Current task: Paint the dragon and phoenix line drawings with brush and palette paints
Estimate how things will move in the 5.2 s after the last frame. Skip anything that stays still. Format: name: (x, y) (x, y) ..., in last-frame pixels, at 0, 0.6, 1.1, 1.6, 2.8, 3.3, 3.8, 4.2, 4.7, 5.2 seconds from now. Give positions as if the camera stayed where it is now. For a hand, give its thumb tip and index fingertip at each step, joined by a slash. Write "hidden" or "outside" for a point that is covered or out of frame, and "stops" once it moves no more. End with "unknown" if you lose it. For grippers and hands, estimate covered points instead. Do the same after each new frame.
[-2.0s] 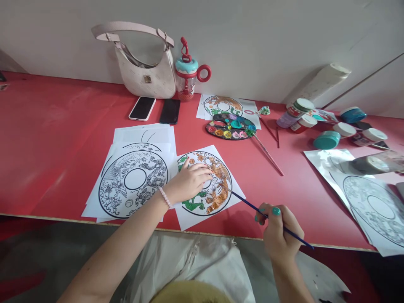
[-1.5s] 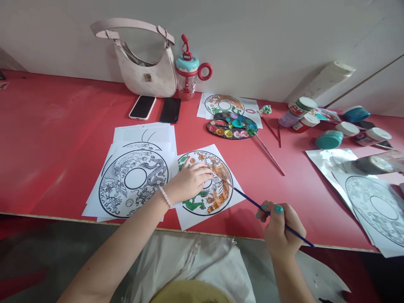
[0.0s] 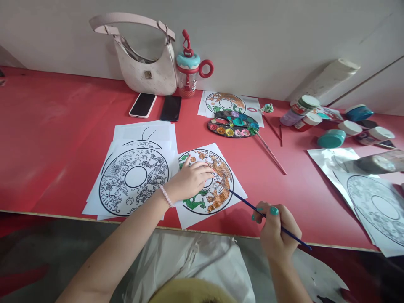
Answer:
blue paintbrush: (268, 217) (265, 212) (262, 209) (261, 211) (262, 211) (261, 212) (258, 211) (257, 210) (254, 209) (253, 209)
right hand: (268, 207)/(261, 218) (265, 201)/(258, 214) (265, 199)/(258, 212) (264, 200)/(256, 211) (266, 201)/(258, 215) (261, 201)/(255, 215) (258, 201)/(253, 215) (258, 200)/(253, 215) (253, 199)/(248, 214) (252, 200)/(248, 213)

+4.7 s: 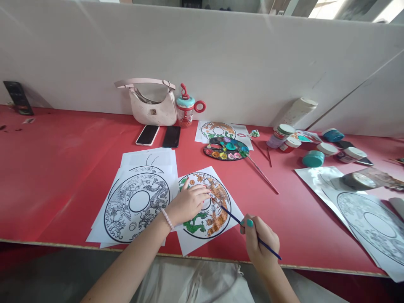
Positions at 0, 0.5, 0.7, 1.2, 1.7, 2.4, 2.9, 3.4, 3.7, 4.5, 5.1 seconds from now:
blue paintbrush: (249, 229) (248, 228) (244, 226) (244, 226) (258, 243) (266, 250) (259, 245) (259, 246) (257, 245) stops
left hand: (203, 200)/(211, 199) (202, 200)/(211, 200) (202, 200)/(211, 199) (202, 199)/(211, 197) (202, 199)/(211, 198) (219, 282)/(225, 263) (210, 280)/(210, 253) (201, 278)/(209, 250) (202, 277)/(209, 249) (207, 277)/(209, 250) (209, 277)/(209, 250)
right hand: (247, 219)/(244, 234) (246, 220)/(244, 233) (243, 218)/(242, 231) (244, 219)/(243, 233) (256, 231)/(254, 248) (262, 237)/(258, 252) (256, 234)/(254, 250) stops

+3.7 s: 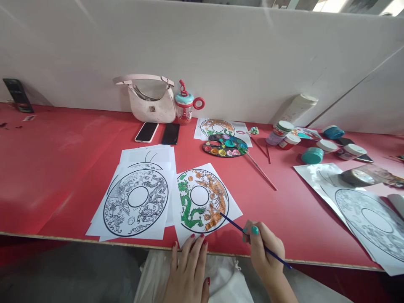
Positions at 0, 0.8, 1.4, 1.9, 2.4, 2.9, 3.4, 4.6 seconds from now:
blue paintbrush: (253, 238) (253, 239) (252, 237) (249, 235) (253, 239) (254, 239) (257, 242) (262, 245)
left hand: (199, 270)/(206, 244) (204, 270)/(207, 244) (206, 270)/(206, 244) (205, 270)/(207, 244) (204, 269)/(207, 244) (205, 269)/(207, 244) (211, 272)/(207, 244) (207, 269)/(207, 243)
right hand: (252, 226)/(249, 242) (251, 227)/(250, 244) (250, 226)/(248, 242) (248, 225)/(247, 240) (251, 225)/(251, 243) (254, 226)/(251, 243) (256, 227)/(254, 245) (262, 230)/(258, 247)

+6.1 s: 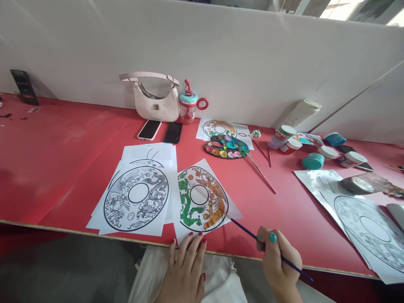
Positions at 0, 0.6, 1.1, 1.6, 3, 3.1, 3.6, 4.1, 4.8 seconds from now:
blue paintbrush: (267, 246) (271, 220) (234, 212) (247, 199) (230, 133) (233, 132) (239, 127) (247, 123) (254, 123)
green and orange painted dragon and phoenix sheet: (199, 196) (190, 216) (195, 218) (200, 207) (203, 198) (206, 197) (212, 197) (212, 197) (221, 139)
paint palette: (226, 147) (226, 147) (226, 147) (226, 147) (222, 137) (224, 136) (230, 133) (236, 128) (242, 127)
left hand: (206, 266)/(206, 243) (190, 255)/(201, 243) (199, 251)/(212, 243) (205, 265)/(212, 241) (207, 244)/(206, 248) (210, 244)/(209, 248) (200, 199)/(206, 179) (197, 188)/(195, 175) (206, 131)/(201, 134)
right hand: (268, 232)/(264, 250) (278, 229)/(262, 220) (218, 243)/(227, 222) (236, 221)/(236, 205) (225, 145)/(226, 136) (226, 145)/(229, 135) (230, 141)/(235, 131) (236, 136)/(244, 127) (242, 137)/(252, 127)

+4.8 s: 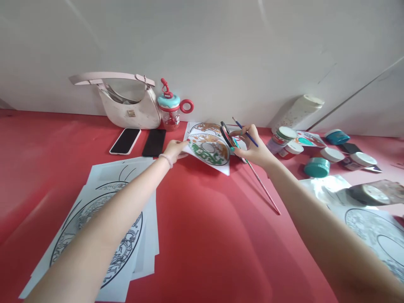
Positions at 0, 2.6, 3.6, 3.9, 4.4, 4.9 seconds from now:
blue paintbrush: (246, 132) (240, 139) (211, 153) (216, 181) (207, 205) (202, 221)
green and orange painted dragon and phoenix sheet: (209, 150) (214, 146) (208, 137) stops
paint palette: (231, 138) (227, 145) (219, 157) stops
unpainted dragon and phoenix sheet: (101, 236) (101, 236) (101, 236) (101, 233) (125, 243) (164, 231)
unpainted dragon and phoenix sheet: hidden hidden hidden hidden (76, 240) (98, 238)
left hand: (191, 140)/(186, 144) (207, 138)/(203, 138) (165, 179)/(167, 169) (118, 294)/(129, 250) outside/(143, 274) (117, 231)/(124, 200)
right hand: (232, 150)/(243, 137) (229, 156)/(238, 144) (206, 169)/(206, 161) (210, 196)/(210, 192) (199, 221)/(200, 218) (200, 227)/(191, 228)

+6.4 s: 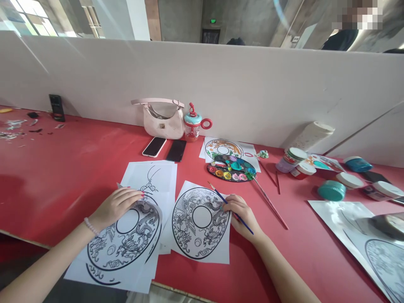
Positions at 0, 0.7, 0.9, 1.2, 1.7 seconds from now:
blue paintbrush: (231, 209) (223, 203) (224, 200) (227, 197) (228, 200)
unpainted dragon and phoenix sheet: (128, 221) (136, 200) (135, 203) (137, 197) (137, 197)
unpainted dragon and phoenix sheet: (104, 279) (104, 279) (104, 279) (122, 244) (121, 232)
left hand: (134, 202)/(144, 197) (146, 185)/(151, 173) (154, 203)/(161, 188) (139, 300)/(164, 256) (146, 251)/(159, 241)
right hand: (229, 211)/(224, 214) (218, 224)/(216, 206) (219, 221)/(218, 205) (222, 218)/(221, 203) (225, 213)/(220, 204)

